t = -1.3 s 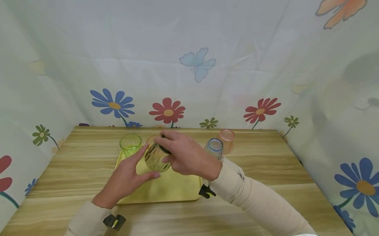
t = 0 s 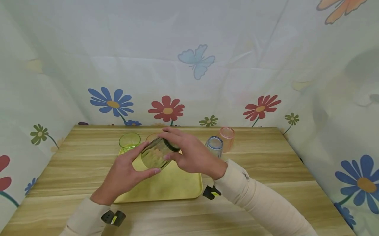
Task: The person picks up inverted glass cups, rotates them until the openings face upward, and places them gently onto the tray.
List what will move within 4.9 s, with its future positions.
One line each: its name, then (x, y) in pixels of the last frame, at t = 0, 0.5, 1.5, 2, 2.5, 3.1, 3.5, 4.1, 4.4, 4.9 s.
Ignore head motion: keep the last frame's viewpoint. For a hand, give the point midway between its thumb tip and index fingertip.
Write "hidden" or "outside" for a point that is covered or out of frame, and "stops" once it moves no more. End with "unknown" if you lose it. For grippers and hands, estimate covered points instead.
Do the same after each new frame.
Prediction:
dark gray glass cup: (159, 153) (161, 152) (157, 151) (158, 150) (160, 150) (163, 148) (165, 143) (166, 141) (170, 140) (177, 137)
left hand: (152, 153) (153, 153) (153, 151) (155, 150) (152, 146) (152, 143) (152, 140) (157, 135) (161, 133) (167, 129)
right hand: (158, 145) (161, 145) (157, 153) (156, 154) (156, 152) (158, 148) (162, 142) (167, 137) (176, 130) (181, 126)

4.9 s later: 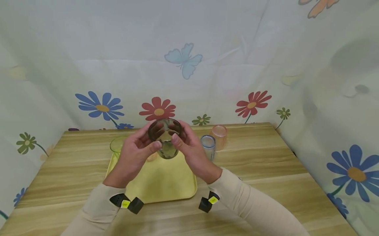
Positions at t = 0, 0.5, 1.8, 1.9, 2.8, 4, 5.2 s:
dark gray glass cup: (166, 138) (170, 133) (175, 127) (175, 127) (174, 126) (174, 128) (175, 130)
left hand: (156, 130) (160, 125) (166, 119) (166, 119) (164, 117) (165, 119) (165, 122)
right hand: (169, 126) (173, 123) (177, 118) (177, 118) (176, 118) (177, 119) (177, 122)

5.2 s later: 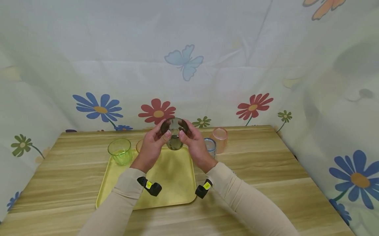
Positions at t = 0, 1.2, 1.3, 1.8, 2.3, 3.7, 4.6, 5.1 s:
dark gray glass cup: (175, 133) (175, 135) (175, 135) (175, 136) (175, 137) (176, 141) stops

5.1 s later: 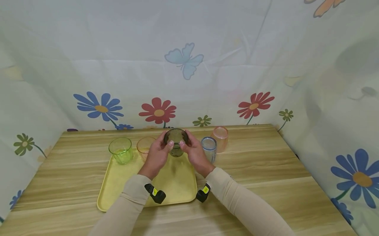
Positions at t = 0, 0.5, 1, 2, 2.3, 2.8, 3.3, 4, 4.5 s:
left hand: (167, 134) (166, 135) (166, 136) (166, 137) (166, 137) (170, 134) (169, 136) (149, 144) (127, 152)

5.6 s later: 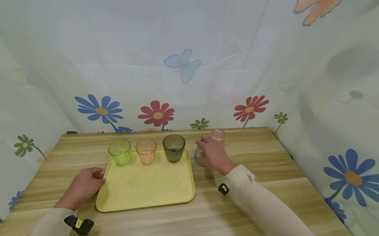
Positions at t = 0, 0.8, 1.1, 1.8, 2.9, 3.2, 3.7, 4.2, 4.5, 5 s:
light blue glass cup: (201, 155) (199, 155) (197, 156) (198, 153) (199, 151) (200, 150) (198, 152) (197, 155) (198, 159) (195, 162)
right hand: (195, 146) (196, 146) (195, 146) (196, 142) (196, 141) (197, 142) (194, 145) (193, 148) (193, 150) (189, 153)

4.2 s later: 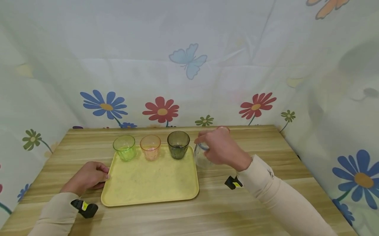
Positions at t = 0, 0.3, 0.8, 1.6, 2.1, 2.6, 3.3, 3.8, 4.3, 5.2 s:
light blue glass cup: (203, 155) (202, 158) (199, 161) (191, 163) (187, 163) (180, 165) (173, 167) (166, 167) (160, 168) (152, 169)
right hand: (198, 145) (197, 148) (193, 151) (185, 154) (181, 155) (175, 156) (167, 157) (161, 157) (156, 158) (148, 159)

